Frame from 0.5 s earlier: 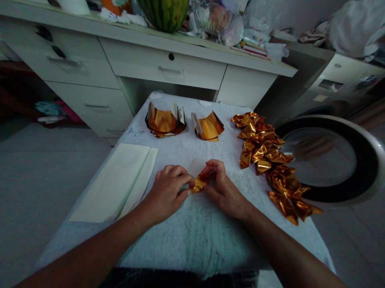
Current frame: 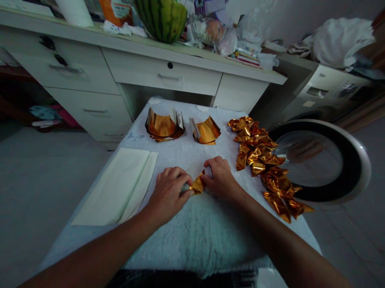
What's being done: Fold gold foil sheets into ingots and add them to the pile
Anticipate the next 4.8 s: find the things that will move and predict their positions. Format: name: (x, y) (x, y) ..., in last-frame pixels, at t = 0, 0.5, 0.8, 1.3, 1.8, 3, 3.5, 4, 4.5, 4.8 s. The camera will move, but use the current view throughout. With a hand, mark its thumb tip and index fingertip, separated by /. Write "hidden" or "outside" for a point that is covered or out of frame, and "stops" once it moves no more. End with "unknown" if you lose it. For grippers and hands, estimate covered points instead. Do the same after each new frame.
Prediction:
gold foil sheet with white backing: (197, 181) (195, 177) (196, 170) (191, 173) (193, 165) (192, 180) stops
left hand: (190, 190)/(191, 186) (188, 188)/(186, 161) (187, 177)/(179, 154) (181, 167)/(176, 156) (181, 167)/(182, 166) (187, 180)/(200, 170) (188, 183)/(198, 178) (185, 189)/(199, 179) (185, 190)/(194, 185) (184, 190)/(187, 194)
right hand: (204, 175)/(204, 167) (202, 176)/(202, 164) (204, 173)/(206, 168) (201, 186)/(201, 180) (196, 177)/(196, 175) (196, 198)/(194, 198) (193, 197)/(189, 199) (192, 191)/(194, 192) stops

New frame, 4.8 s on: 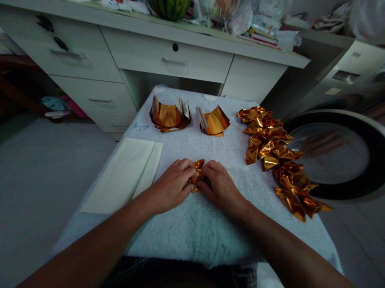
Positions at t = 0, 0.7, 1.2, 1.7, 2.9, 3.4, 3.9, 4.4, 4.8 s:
left hand: (191, 183)/(194, 187) (195, 188)/(195, 188) (196, 187)/(194, 187) (195, 185)/(198, 183) (192, 188)/(199, 182) (195, 188)/(196, 190) (195, 186)/(188, 165) (195, 177)/(194, 175) (189, 164)/(189, 164)
right hand: (200, 182)/(200, 184) (202, 180)/(202, 184) (202, 181)/(202, 182) (203, 180)/(202, 180) (218, 175)/(216, 168) (208, 167)/(201, 167) (206, 168)/(204, 165) (211, 164)/(212, 167) (211, 175)/(212, 165)

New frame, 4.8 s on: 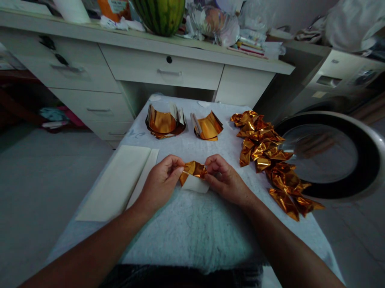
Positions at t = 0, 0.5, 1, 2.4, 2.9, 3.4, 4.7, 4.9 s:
left hand: (183, 168)/(183, 168) (184, 167)/(191, 168) (185, 169)/(191, 171) (195, 202)/(195, 191) (196, 188)/(195, 191) (193, 187)/(193, 191) (194, 185)/(193, 189) (195, 190)/(195, 188)
right hand: (205, 178)/(205, 169) (204, 180)/(205, 175) (203, 181)/(202, 180) (204, 191)/(201, 195) (206, 189)/(204, 187) (211, 184)/(201, 183) (204, 187)/(201, 188) (203, 187)/(202, 188)

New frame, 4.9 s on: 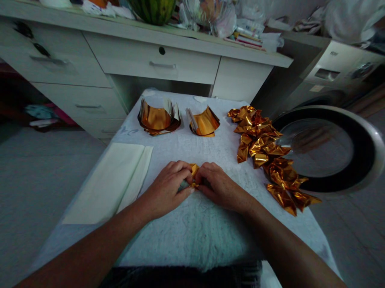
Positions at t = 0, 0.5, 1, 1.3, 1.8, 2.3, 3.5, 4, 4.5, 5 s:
left hand: (192, 188)/(191, 186) (190, 187)/(191, 184) (190, 187)/(191, 187) (186, 187)/(192, 187) (182, 187)/(191, 188) (183, 189)/(193, 188) (186, 181)/(188, 184) (189, 188)/(193, 190) (189, 185)/(193, 185) (189, 181)/(186, 188)
right hand: (200, 185)/(199, 186) (201, 185)/(199, 186) (198, 185)/(199, 186) (195, 185)/(197, 182) (206, 189)/(194, 176) (207, 190)/(199, 181) (212, 187)/(205, 188) (206, 189)/(204, 190) (208, 185)/(206, 186) (210, 183)/(211, 188)

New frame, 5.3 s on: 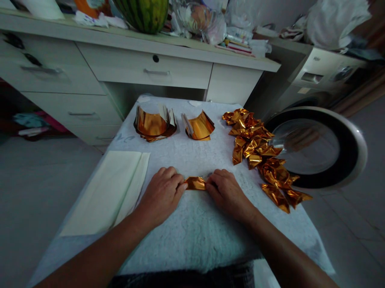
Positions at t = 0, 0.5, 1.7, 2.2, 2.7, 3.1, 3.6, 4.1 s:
gold foil sheet with white backing: (196, 183) (195, 183) (193, 183) (188, 183) (187, 183) (188, 183) (189, 182) (193, 183)
left hand: (185, 183)/(183, 190) (184, 182)/(182, 188) (182, 183)/(180, 184) (178, 181)/(179, 186) (180, 186)/(179, 186) (177, 186)/(189, 184) (189, 186)/(186, 186) (185, 184)/(186, 185)
right hand: (207, 183)/(208, 190) (206, 184)/(209, 190) (205, 183)/(201, 186) (190, 184)/(197, 183) (191, 183)/(198, 182) (194, 182)/(198, 183) (197, 182)/(199, 184) (200, 183)/(203, 180)

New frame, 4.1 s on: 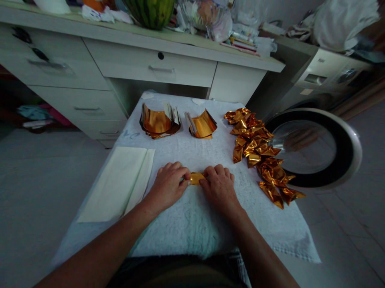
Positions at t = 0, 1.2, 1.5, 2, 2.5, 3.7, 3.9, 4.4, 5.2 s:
left hand: (187, 180)/(189, 181) (179, 179)/(193, 179) (180, 180)/(194, 179) (180, 179)/(193, 179) (186, 187)/(192, 180) (180, 174)/(188, 172) (179, 173)/(188, 173) (183, 177)/(191, 175) (186, 181)/(188, 177)
right hand: (202, 179)/(204, 176) (201, 182)/(196, 182) (195, 179)/(195, 174) (214, 182)/(212, 168) (209, 186)/(204, 181) (203, 175)/(201, 173) (204, 176)/(201, 176) (209, 173)/(207, 173) (215, 184)/(211, 179)

